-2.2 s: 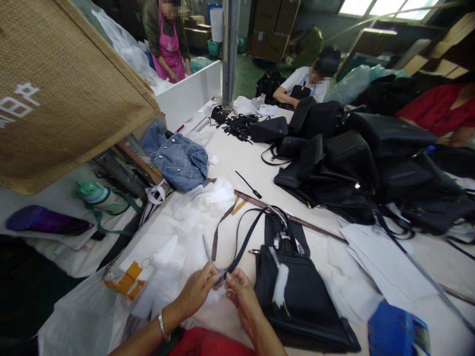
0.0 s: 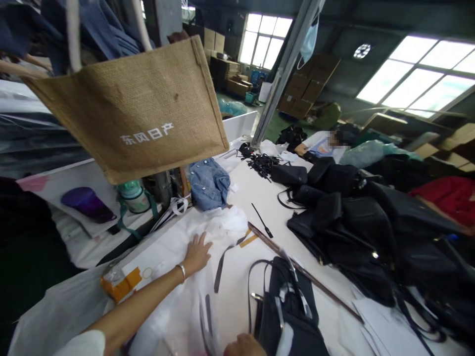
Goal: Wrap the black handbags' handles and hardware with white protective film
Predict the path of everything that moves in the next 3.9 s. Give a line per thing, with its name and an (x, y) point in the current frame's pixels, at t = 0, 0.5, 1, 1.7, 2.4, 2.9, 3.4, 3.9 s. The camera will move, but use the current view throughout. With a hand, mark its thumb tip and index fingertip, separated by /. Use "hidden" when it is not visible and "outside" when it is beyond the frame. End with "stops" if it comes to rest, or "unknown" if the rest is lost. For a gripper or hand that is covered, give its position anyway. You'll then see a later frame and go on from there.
black backpack with gold zipper: (291, 321) (291, 321) (291, 321) (291, 321) (291, 321) (291, 321) (291, 321) outside
translucent white film sleeve: (208, 311) (255, 341) outside outside outside outside outside outside
left hand: (207, 256)/(212, 244) (213, 252)/(214, 241) (254, 263)/(256, 248) outside outside outside outside outside

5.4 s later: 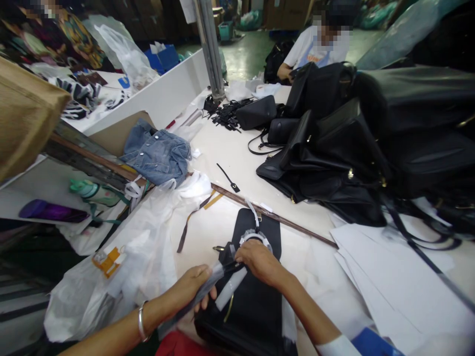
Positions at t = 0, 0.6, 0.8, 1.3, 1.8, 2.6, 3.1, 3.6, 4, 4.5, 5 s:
translucent white film sleeve: (191, 300) (202, 296) (202, 299) (208, 294) (210, 290) (208, 289) (198, 293) (208, 286) (204, 301) (181, 343) (178, 352)
left hand: (213, 266)/(215, 283) (220, 264)/(222, 275) (220, 266)/(218, 277) (226, 259)/(221, 268) (229, 255)/(226, 263) (231, 247)/(230, 255) (217, 261)/(219, 258) (207, 290)/(203, 296) (200, 310)/(201, 307) outside outside
right hand: (239, 258)/(237, 262) (239, 257)/(236, 263) (237, 258)/(236, 263) (239, 254)/(241, 258) (245, 249)/(245, 256) (241, 252)/(239, 251) (227, 266)/(232, 268) (221, 280)/(223, 276) (216, 292)/(217, 295) (213, 297)/(211, 298) (218, 285)/(217, 286)

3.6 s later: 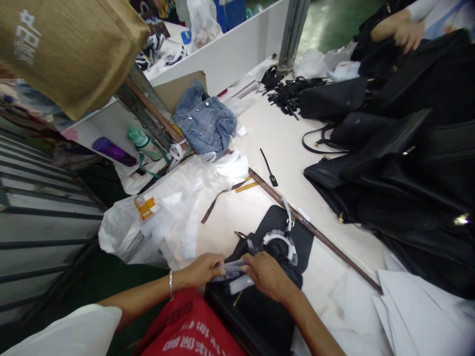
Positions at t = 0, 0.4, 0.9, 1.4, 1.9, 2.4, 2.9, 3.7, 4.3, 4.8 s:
translucent white film sleeve: (229, 269) (223, 282) (194, 304) (193, 314) (195, 303) (212, 286) (217, 286) (227, 287) (230, 283) (233, 284)
left hand: (226, 272)/(221, 275) (219, 289)/(220, 286) (158, 336)/(156, 338) (178, 322)/(185, 311) (191, 308)/(204, 309) (232, 279)/(230, 284) (237, 276)/(238, 287) (245, 274)/(243, 286) (246, 266)/(239, 288) (252, 265)/(245, 290)
right hand: (244, 270)/(245, 266) (236, 279)/(236, 281) (233, 283)/(229, 281) (241, 275)/(239, 274) (248, 269)/(247, 270) (245, 279)/(242, 265) (261, 275)/(259, 272) (271, 263)/(265, 269) (267, 262)/(261, 261) (261, 265)/(256, 267)

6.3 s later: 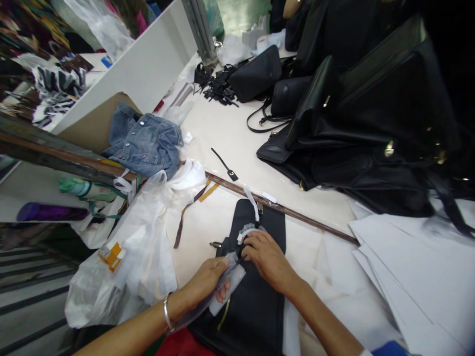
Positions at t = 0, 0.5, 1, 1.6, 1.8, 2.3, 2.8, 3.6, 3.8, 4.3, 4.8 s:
translucent white film sleeve: (209, 294) (215, 287) (225, 281) (238, 266) (238, 265) (240, 263) (242, 261) (242, 256) (242, 254) stops
left hand: (230, 257)/(232, 277) (234, 254)/(235, 274) (244, 249)/(242, 267) (247, 247)/(247, 260) (246, 248)/(245, 261) (245, 251)/(245, 262) (245, 252)/(246, 255) (243, 257)/(235, 243) (243, 257)/(236, 243) stops
right hand: (244, 258)/(240, 259) (254, 254)/(248, 253) (261, 253)/(257, 255) (257, 244)/(249, 238) (251, 243)/(244, 243) (253, 243)/(244, 236) (252, 246)/(244, 243) (245, 246)/(244, 247) (246, 243)/(245, 244) (246, 243)/(242, 243) (258, 245)/(253, 247)

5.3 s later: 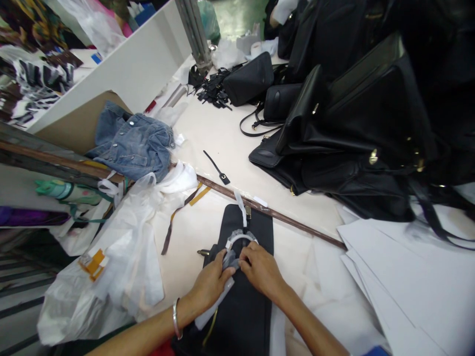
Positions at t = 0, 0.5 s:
right hand: (242, 260)/(242, 263) (249, 253)/(248, 255)

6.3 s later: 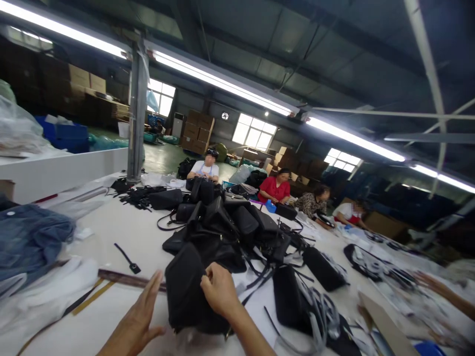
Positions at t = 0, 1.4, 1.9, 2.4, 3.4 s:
black backpack with gold zipper: (193, 292) outside outside outside outside
right hand: (209, 277)/(208, 279) outside outside outside outside

